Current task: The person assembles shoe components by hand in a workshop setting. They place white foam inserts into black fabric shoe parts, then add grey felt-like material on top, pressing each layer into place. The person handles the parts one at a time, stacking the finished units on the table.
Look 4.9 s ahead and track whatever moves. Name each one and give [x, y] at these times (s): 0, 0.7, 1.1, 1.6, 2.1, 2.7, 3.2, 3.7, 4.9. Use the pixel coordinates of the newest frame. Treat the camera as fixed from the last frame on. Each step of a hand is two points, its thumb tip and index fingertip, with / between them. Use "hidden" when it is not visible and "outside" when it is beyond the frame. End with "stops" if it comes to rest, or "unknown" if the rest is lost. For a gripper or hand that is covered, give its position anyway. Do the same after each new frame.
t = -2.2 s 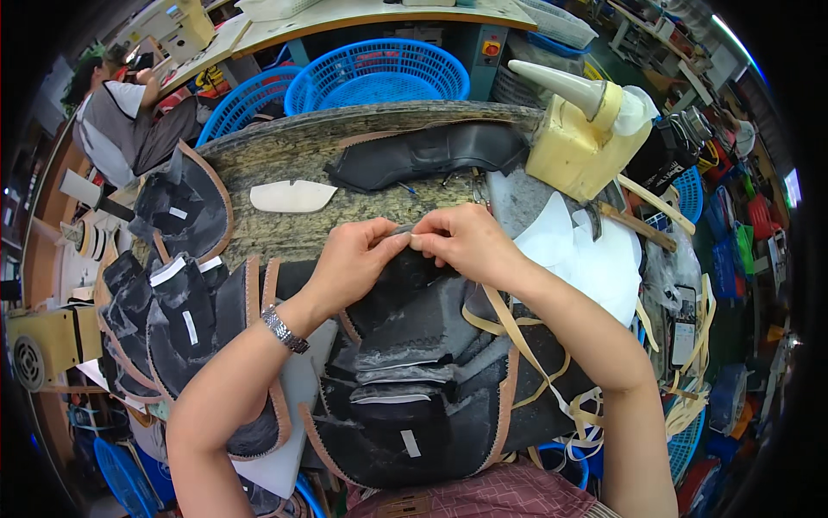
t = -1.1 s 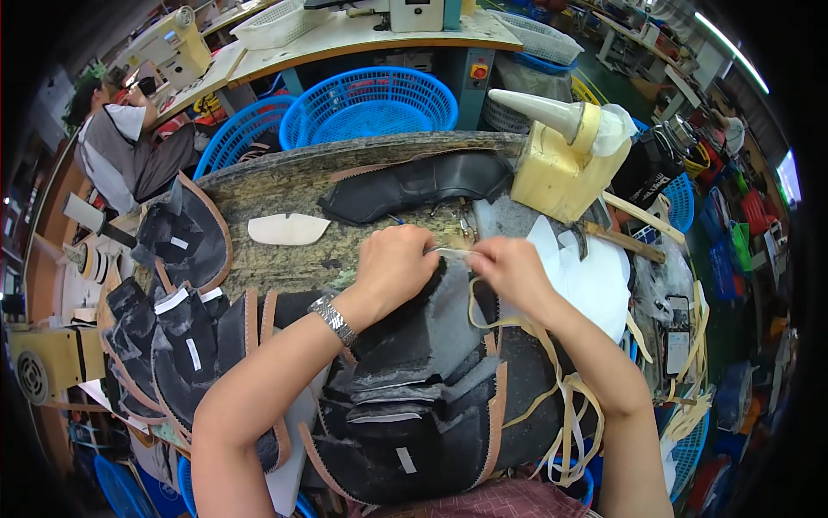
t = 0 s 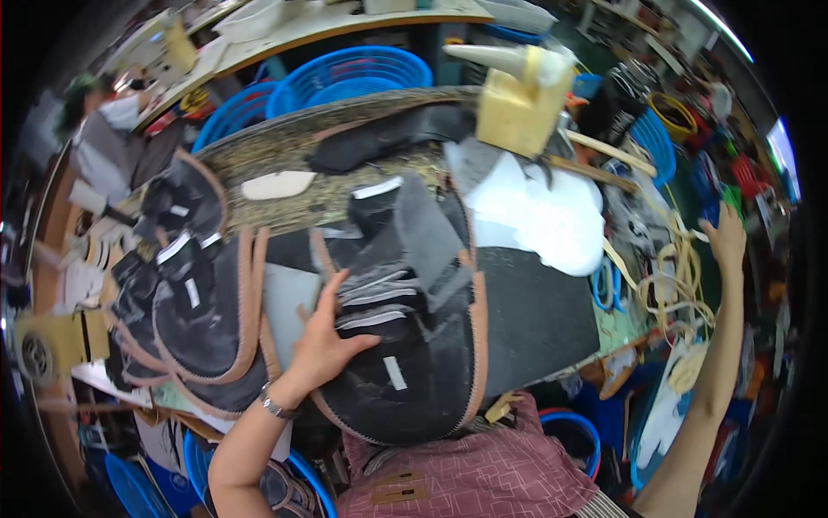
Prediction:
black shoe upper with tan trim and grey lining: [395, 378] [226, 320] [234, 340] [413, 372] [418, 362] stops
black shoe upper with tan trim and grey lining: [382, 303] [208, 206] [273, 268] stops
black shoe upper with tan trim and grey lining: [378, 281] [205, 185] [212, 206] hidden hidden hidden hidden hidden hidden
black shoe upper with tan trim and grey lining: [401, 240] [231, 159] hidden hidden hidden hidden hidden hidden hidden
white crescent foam insert: hidden hidden [512, 203] [455, 247] [436, 402] [453, 419] [429, 420] [431, 423] [425, 409]
left hand: [370, 341]/[338, 272] [192, 263]/[164, 194] [182, 321]/[164, 312] [407, 304]/[381, 261] [397, 445]/[403, 439] [404, 443]/[391, 397] [441, 439]/[420, 392] [425, 439]/[407, 389] [377, 401]/[376, 372]
right hand: [697, 225]/[709, 208] [279, 209]/[281, 206] [507, 179]/[528, 170] [513, 234]/[511, 218] [495, 413]/[492, 412] [499, 431]/[495, 432] [468, 435]/[459, 426] [544, 377]/[546, 379] [475, 380]/[480, 369]

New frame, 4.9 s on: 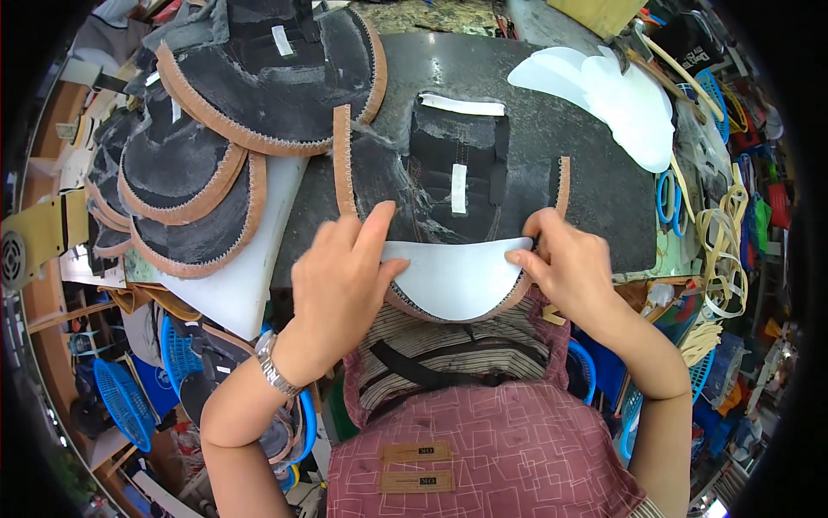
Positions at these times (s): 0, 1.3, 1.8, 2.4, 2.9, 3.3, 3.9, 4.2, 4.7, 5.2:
black shoe upper with tan trim and grey lining: [455, 218] [460, 212] [480, 244] [483, 258] [518, 261] [525, 265] [522, 269] [508, 277] [535, 307] [513, 291]
white crescent foam insert: [455, 278] [462, 275] [483, 296] [489, 310] [520, 297] [527, 300] [528, 305] [507, 330] [516, 352] [521, 337]
left hand: [387, 260]/[395, 211] [372, 235]/[380, 172] [439, 159]/[447, 121] [431, 151]/[442, 129] [491, 191]/[493, 149] [510, 210]/[508, 155] [492, 207]/[487, 147] [493, 210]/[511, 148] [500, 256]/[513, 241] [285, 299]/[276, 260]
right hand: [521, 257]/[529, 243] [672, 227]/[684, 205] [524, 172]/[521, 177] [511, 207]/[523, 183] [648, 204]/[652, 193] [565, 228]/[576, 213] [643, 223]/[653, 200] [541, 240]/[533, 234] [538, 252]/[556, 250] [559, 276]/[543, 234]

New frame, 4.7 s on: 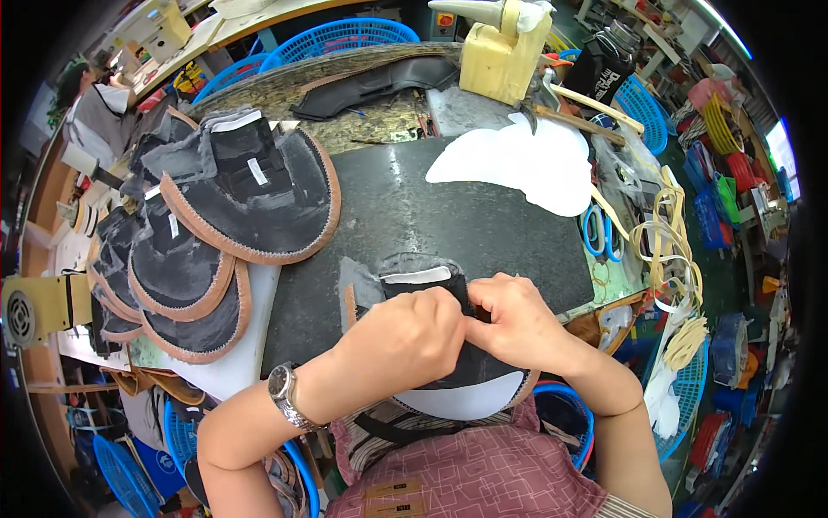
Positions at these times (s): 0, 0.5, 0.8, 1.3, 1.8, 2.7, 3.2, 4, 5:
black shoe upper with tan trim and grey lining: [466, 360] [448, 351] [434, 384] [438, 363] [433, 319] [413, 301] [419, 308] [433, 309] [367, 99]
black shoe upper with tan trim and grey lining: [254, 194] [254, 194] [254, 194] [254, 194] [254, 194] [254, 194] [254, 194] [254, 194] [274, 191]
white crescent foam insert: [459, 398] [464, 386] [446, 415] [440, 397] [443, 368] hidden hidden hidden hidden
left hand: [427, 326]/[433, 314] [276, 374]/[266, 346] [401, 347]/[389, 301] [417, 335]/[428, 298] [389, 264]/[384, 247] [387, 287]/[395, 261] [405, 275]/[409, 247] [446, 276]/[428, 232] [226, 148]/[209, 128]
right hand: [458, 318]/[477, 313] [482, 332]/[464, 303] [478, 368]/[447, 308] [479, 291]/[461, 278] [440, 254]/[433, 246] [448, 270]/[434, 256] [489, 290]/[437, 250] [499, 336]/[461, 325] [405, 144]/[387, 118]

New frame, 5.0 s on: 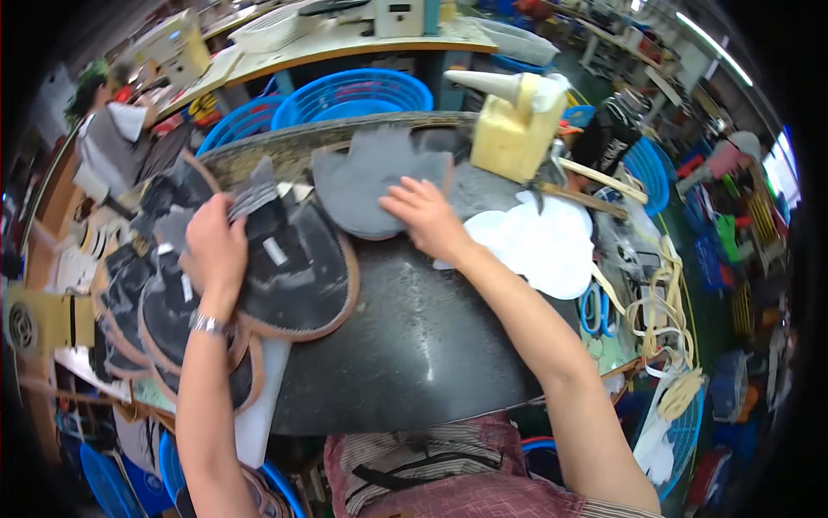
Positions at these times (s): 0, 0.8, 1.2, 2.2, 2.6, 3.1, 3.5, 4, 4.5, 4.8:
black shoe upper with tan trim and grey lining: [282, 265] [330, 266] [315, 256] [316, 252] [378, 366] [376, 364] [376, 364] [376, 364] [440, 402] [445, 419]
black shoe upper with tan trim and grey lining: hidden [335, 257] [335, 257] [335, 257] [335, 257] [335, 257] [335, 257] [335, 257] [330, 279] [332, 256]
white crescent foam insert: hidden [549, 246] [552, 247] [556, 238] [661, 183] [393, 404] [393, 408] [386, 405] [422, 442] [446, 463]
left hand: [236, 219]/[220, 197] [309, 252]/[319, 231] [334, 337]/[339, 301] [285, 301]/[297, 282] [401, 457]/[402, 417] [368, 406]/[373, 406] [363, 403]/[348, 363] [340, 371]/[321, 333] [344, 241]/[333, 231] [420, 364]/[392, 302]
right hand: [410, 232]/[394, 207] [559, 237]/[559, 229] [554, 221]/[564, 210] [558, 257]/[557, 252] [694, 209]/[693, 205] [426, 392]/[426, 349] [428, 388]/[427, 378] [424, 333]/[432, 306] [492, 396]/[498, 354] [465, 357]/[464, 328]

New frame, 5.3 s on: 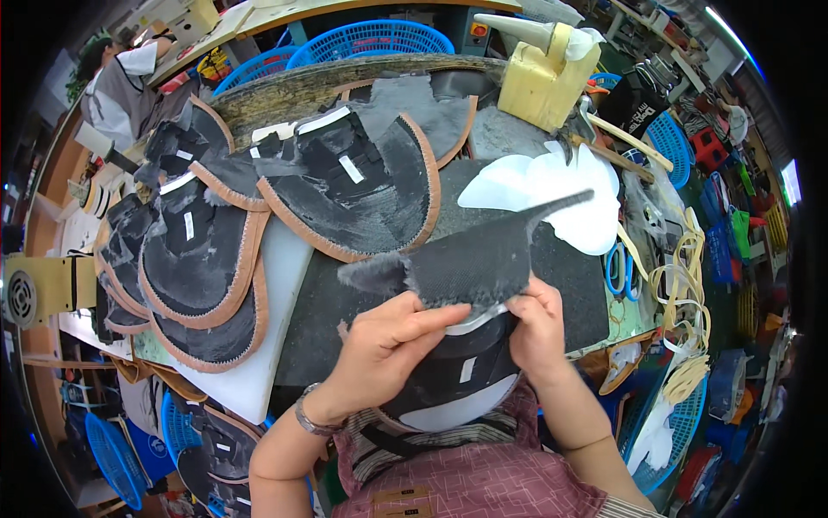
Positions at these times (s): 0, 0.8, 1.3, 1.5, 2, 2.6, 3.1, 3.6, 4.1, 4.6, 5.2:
black shoe upper with tan trim and grey lining: [463, 370] [441, 349] [444, 347] [440, 354] [454, 366] [458, 336] [393, 130] stops
black shoe upper with tan trim and grey lining: [356, 185] [356, 185] [356, 185] [356, 185] [356, 185] [356, 185] [306, 210] [407, 290] stops
white crescent foam insert: hidden hidden hidden hidden hidden hidden hidden [591, 198] [618, 203] [645, 188] [461, 214]
left hand: [441, 333]/[459, 303] [409, 294]/[422, 271] [413, 298]/[432, 276] [420, 296]/[427, 273] [459, 328]/[462, 279] [388, 216]/[379, 177] [259, 160]/[253, 141] [388, 226]/[392, 188] [573, 233]/[555, 190] [587, 197]/[583, 194] [440, 214]/[439, 199]
right hand: [501, 296]/[487, 276] [469, 300]/[463, 285] [506, 329]/[481, 282] [519, 352]/[492, 345] [510, 385]/[489, 374] [505, 391]/[492, 389] [470, 141]/[472, 117] [596, 166]/[603, 160] [646, 175]/[648, 176] [680, 186]/[678, 183] [606, 194]/[615, 171]

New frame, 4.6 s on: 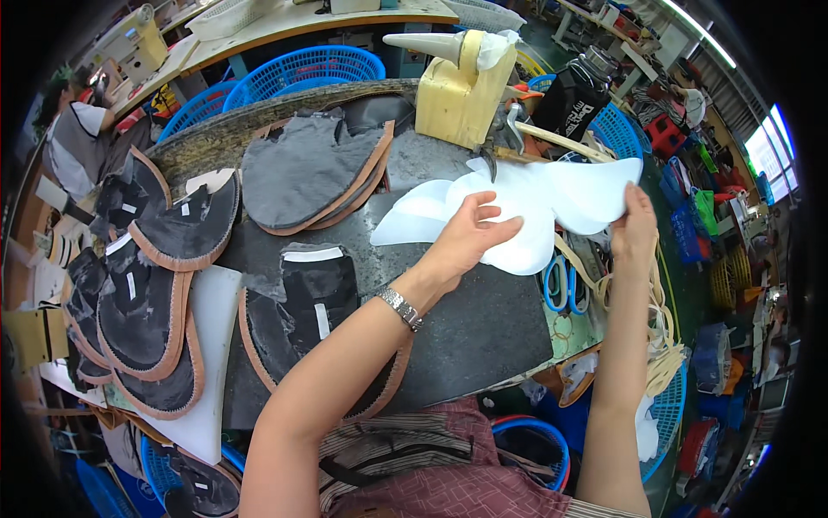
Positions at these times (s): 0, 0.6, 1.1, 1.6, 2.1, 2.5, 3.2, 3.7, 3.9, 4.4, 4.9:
black shoe upper with tan trim and grey lining: [321, 330] [321, 330] [321, 330] [328, 335] [328, 408] [329, 405] [346, 382] [345, 370] [338, 373] [348, 377] [333, 369]
white crescent foam insert: [585, 192] [361, 259] [344, 383] [344, 382] [352, 428] [351, 427] hidden hidden hidden hidden hidden
left hand: [509, 215]/[507, 212] [334, 264]/[338, 246] [296, 379]/[275, 331] [288, 295]/[266, 257] [304, 374]/[298, 338] [313, 370]/[308, 336] [322, 334]/[327, 316] [336, 344]/[340, 312] [343, 324]/[327, 306] [376, 361]/[361, 311] [303, 296]/[296, 259]
right hand: [624, 183]/[622, 181] [533, 208]/[544, 180] [378, 362]/[388, 363] [359, 292]/[385, 286] [372, 330]/[366, 333] [376, 344]/[354, 326] [383, 337]/[371, 324] [432, 367]/[385, 331] [431, 359]/[403, 335] [437, 402]/[401, 388] [391, 424]/[365, 420]

